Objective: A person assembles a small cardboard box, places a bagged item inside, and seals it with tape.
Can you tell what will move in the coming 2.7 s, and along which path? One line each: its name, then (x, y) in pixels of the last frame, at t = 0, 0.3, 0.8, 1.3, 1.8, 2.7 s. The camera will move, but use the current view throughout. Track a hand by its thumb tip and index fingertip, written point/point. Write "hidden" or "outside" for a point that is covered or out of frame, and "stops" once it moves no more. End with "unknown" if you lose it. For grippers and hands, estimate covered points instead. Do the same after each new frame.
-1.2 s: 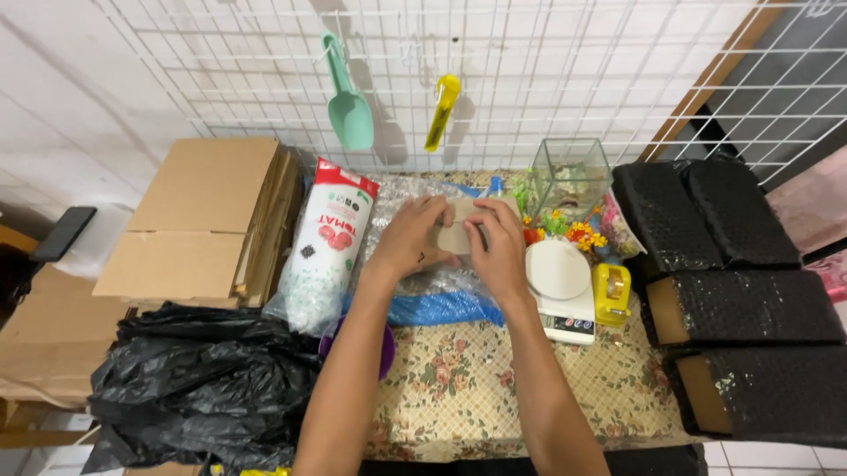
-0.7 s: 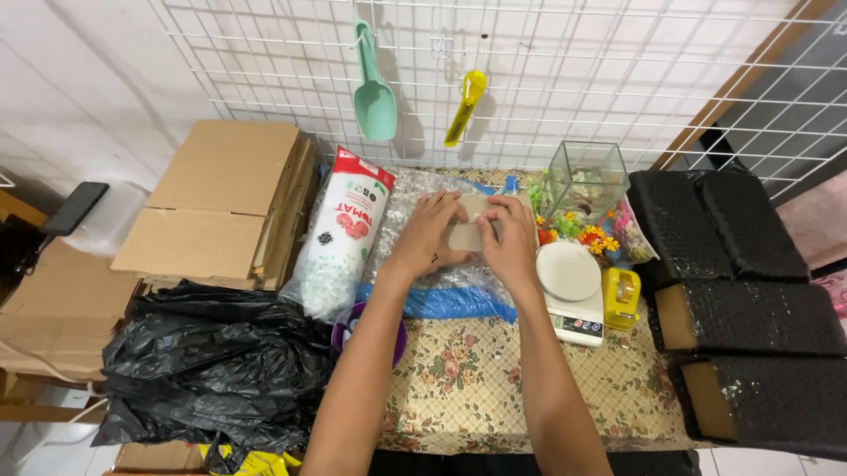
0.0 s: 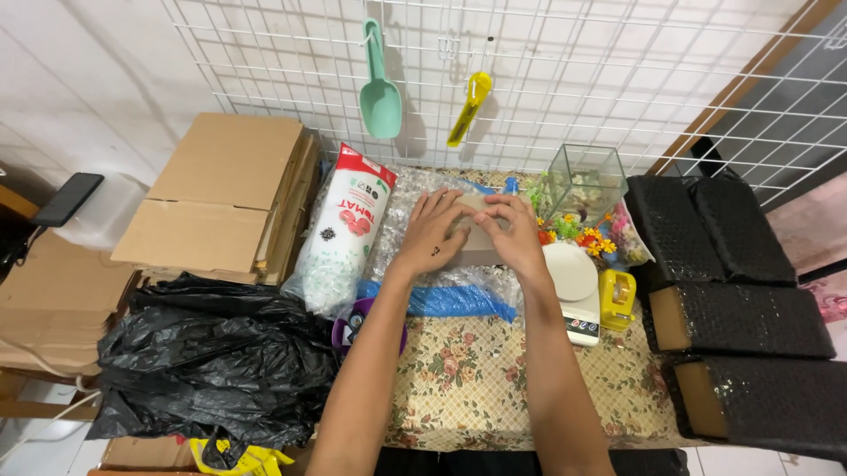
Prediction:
left hand: (469, 230)/(476, 218) (477, 225)/(472, 227) (485, 263)/(466, 216) (482, 263)/(461, 217) (481, 263)/(460, 222) (468, 255)/(461, 214)
right hand: (476, 217)/(476, 219) (478, 218)/(479, 219) (480, 220)/(484, 222) (475, 221)/(481, 223) (475, 223)/(495, 214) (467, 246)/(471, 225)

